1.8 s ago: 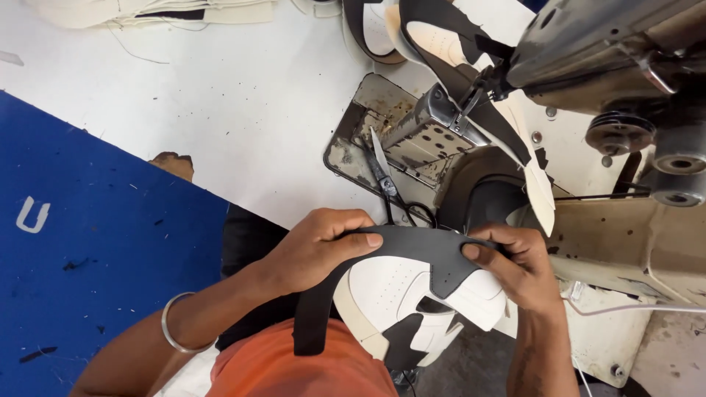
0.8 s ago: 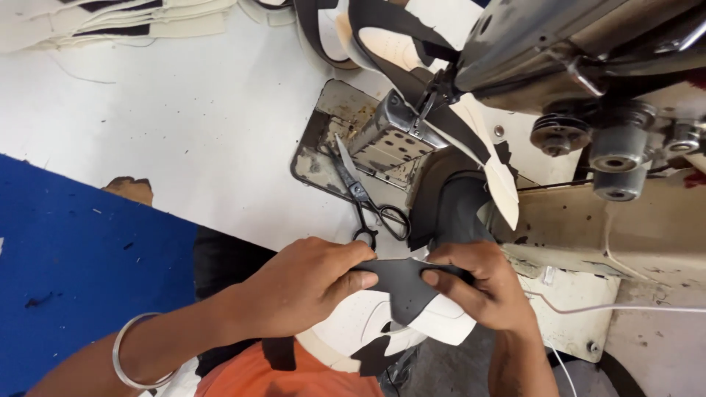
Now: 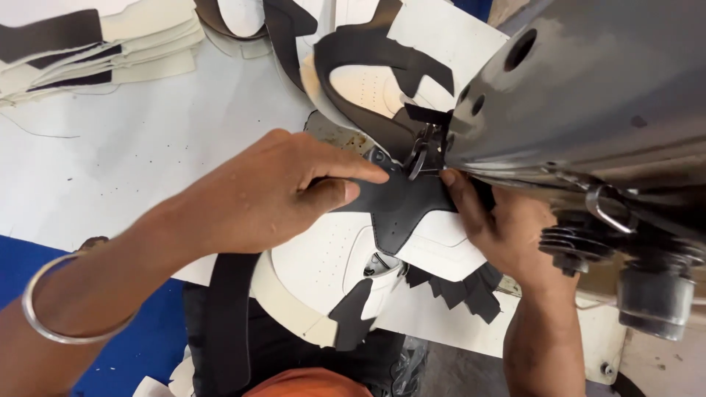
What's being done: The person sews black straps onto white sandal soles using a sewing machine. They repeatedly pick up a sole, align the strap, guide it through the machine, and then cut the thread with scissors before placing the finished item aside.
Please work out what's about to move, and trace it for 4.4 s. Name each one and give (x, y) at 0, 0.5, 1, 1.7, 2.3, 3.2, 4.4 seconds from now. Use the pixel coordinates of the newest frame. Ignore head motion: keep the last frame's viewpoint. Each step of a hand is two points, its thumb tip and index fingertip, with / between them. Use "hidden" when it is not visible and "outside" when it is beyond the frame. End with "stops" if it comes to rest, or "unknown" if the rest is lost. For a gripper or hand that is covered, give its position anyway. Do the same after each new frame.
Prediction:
white perforated sandal sole: (359, 259) (376, 250) (402, 264) (437, 250) (455, 266) (431, 254) (462, 216)
curved black strap: (370, 198) (381, 190) (329, 258) (392, 260) (409, 280) (372, 293) (390, 227)
left hand: (360, 189)/(387, 176) (366, 177)/(397, 157) (372, 195)/(393, 164) (386, 203)/(388, 160) (400, 214)/(396, 165) (388, 201)/(389, 153) (344, 177)/(344, 151)
right hand: (450, 177)/(463, 163) (492, 224)/(526, 211) (464, 330)/(400, 248) (440, 291)/(417, 207) (439, 275)/(425, 220) (449, 281)/(418, 208) (488, 229)/(525, 171)

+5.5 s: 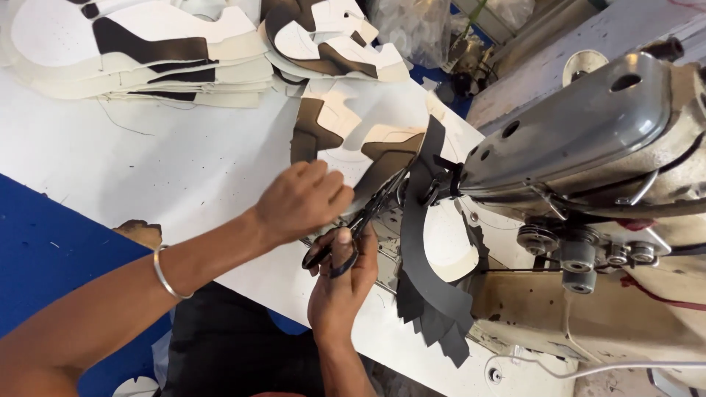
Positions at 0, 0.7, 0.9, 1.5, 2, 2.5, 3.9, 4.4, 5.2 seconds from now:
black-handled scissors: (359, 221) (351, 268) (405, 259) stops
white sandal piece with dark brown trim: (347, 132) (376, 41) (335, 31) stops
white sandal piece with black trim: (381, 154) (383, 52) (368, 113) (357, 134) stops
white perforated sandal sole: (449, 237) (449, 237) (449, 237) (443, 237) (438, 228) (441, 225) (449, 230) (451, 230) (443, 232)
curved black strap: (413, 232) (413, 232) (413, 232) (413, 242) (410, 228) (407, 220) (415, 225) (409, 222) (400, 212)
left hand: (334, 193)/(330, 194) (361, 55)/(357, 44) (325, 165)/(341, 137) (404, 227)/(414, 212) (410, 215)/(414, 199) (415, 214)/(415, 193) (411, 235)/(410, 227) (408, 238)/(411, 227) (403, 238)/(406, 226)
right hand: (347, 233)/(338, 225) (326, 311)/(339, 281) (367, 340)/(370, 314) (455, 271)/(430, 214) (455, 261)/(424, 215) (460, 256)/(438, 207) (448, 274)/(440, 209) (426, 272)/(442, 209) (387, 277)/(446, 217)

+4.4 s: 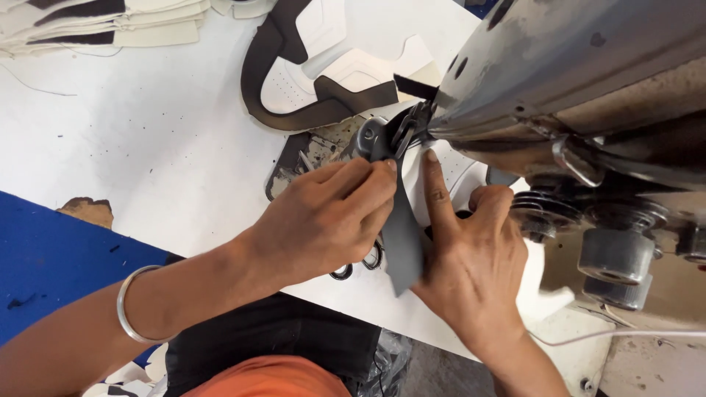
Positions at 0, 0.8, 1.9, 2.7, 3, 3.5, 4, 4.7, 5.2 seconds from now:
white perforated sandal sole: (452, 182) (443, 184) (444, 228) (425, 230) (425, 223) (420, 213) (452, 186) (426, 146) (426, 146)
curved black strap: (392, 176) (382, 163) (389, 162) (381, 170) (388, 165) (399, 149) (391, 114) (368, 88) (368, 88)
left hand: (379, 202)/(380, 188) (373, 203)/(374, 187) (365, 198)/(386, 176) (366, 211)/(377, 182) (375, 197)/(386, 167) (387, 141)/(395, 122) (394, 151)/(403, 122) outside outside
right hand: (415, 240)/(429, 157) (362, 251)/(436, 169) (327, 257)/(432, 192) (395, 247)/(424, 217) (396, 238)/(420, 208) (420, 188)/(446, 158) (455, 169)/(473, 149) (452, 231)/(482, 225) (450, 240)/(460, 240)

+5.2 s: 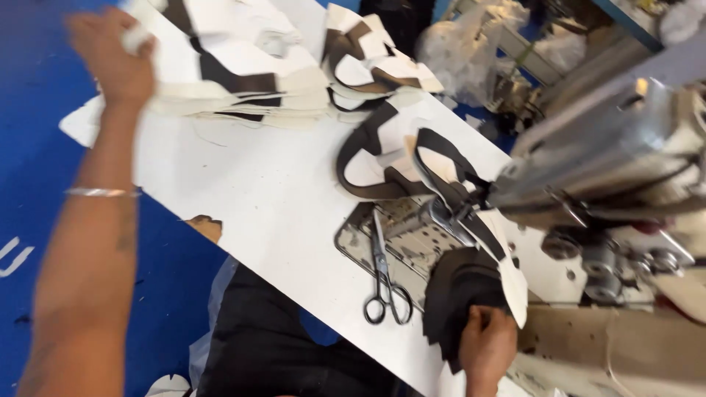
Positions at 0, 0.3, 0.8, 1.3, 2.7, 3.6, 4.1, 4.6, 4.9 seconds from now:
white perforated sandal sole: (165, 28) (224, 102) (424, 357) (443, 361) (413, 310) (405, 375) outside outside outside
curved black strap: (458, 281) (475, 298) (466, 294) (476, 293) (369, 272) (405, 340) (401, 352) (396, 338) (393, 338)
right hand: (475, 312)/(483, 314) (470, 313)/(484, 312) (485, 314)/(498, 314) (479, 312)/(495, 318) (344, 289)/(348, 293) (462, 352)/(452, 326) (448, 360)/(447, 357) (446, 344)/(441, 345) (443, 341)/(438, 345)

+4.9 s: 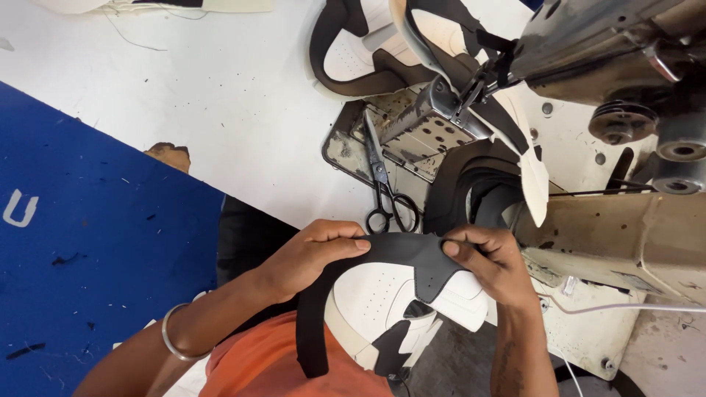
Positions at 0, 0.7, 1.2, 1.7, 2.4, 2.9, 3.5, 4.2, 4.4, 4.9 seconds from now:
black-handled scissors: (379, 174) (379, 174) (379, 174) (379, 174) (379, 174) (379, 174) (379, 174) (386, 195) (392, 147) (388, 126)
white perforated sandal sole: (480, 88) (480, 88) (480, 88) (480, 88) (480, 88) (480, 88) (480, 88) outside outside (408, 25)
curved black strap: (434, 55) (434, 55) (434, 55) (434, 55) (434, 55) (434, 55) (434, 55) outside outside (407, 42)
white perforated sandal sole: (399, 309) (393, 312) (408, 285) (417, 182) (431, 178) (482, 177) (477, 158) (489, 162) stops
curved black strap: (392, 248) (409, 270) (434, 240) (441, 121) (440, 107) (447, 164) (437, 159) (443, 155) stops
left hand: (365, 244)/(363, 263) (389, 275)/(377, 276) (400, 244)/(409, 227) (423, 120)/(443, 117) (425, 118)/(443, 103) (449, 141)/(456, 112) (434, 135)/(433, 101) (396, 31)/(382, 40) (383, 44)/(372, 54) (362, 68)/(369, 64)
right hand: (449, 246)/(443, 250) (444, 273)/(446, 272) (494, 249)/(505, 235) (494, 132)/(503, 123) (409, 247)/(439, 161) (507, 218)/(465, 161) (481, 189)/(487, 148) (374, 224)/(363, 188) (401, 167)/(376, 137) (373, 143)/(379, 119)

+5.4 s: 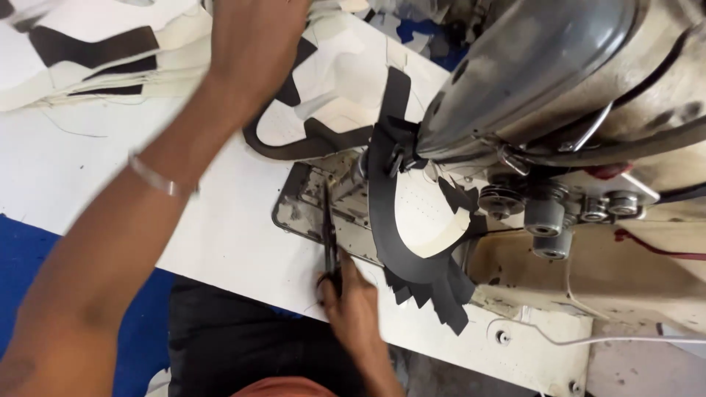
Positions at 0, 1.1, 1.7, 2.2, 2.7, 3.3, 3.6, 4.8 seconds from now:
black-handled scissors: (330, 243) (368, 255) (368, 255) (368, 255) (368, 255) (368, 255) (368, 255) hidden
white perforated sandal sole: (428, 215) (420, 208) (427, 199) (427, 198) (430, 198) (433, 196) (433, 195) (436, 209)
curved black strap: (382, 215) (380, 218) (386, 202) (384, 199) (386, 191) (387, 189) (385, 185) (387, 177)
left hand: (287, 9)/(295, 2) (378, 201)/(385, 178) (386, 193)/(384, 170) (378, 181)/(373, 174) (379, 215)/(383, 197) (376, 211)/(378, 197) (375, 214)/(379, 197) (369, 208)/(383, 187)
right hand: (326, 281)/(338, 246) (447, 246)/(408, 188) (443, 223)/(422, 166) (447, 235)/(421, 173) (448, 243)/(418, 188) (431, 260)/(410, 179) (405, 253)/(413, 174) (360, 258)/(425, 190)

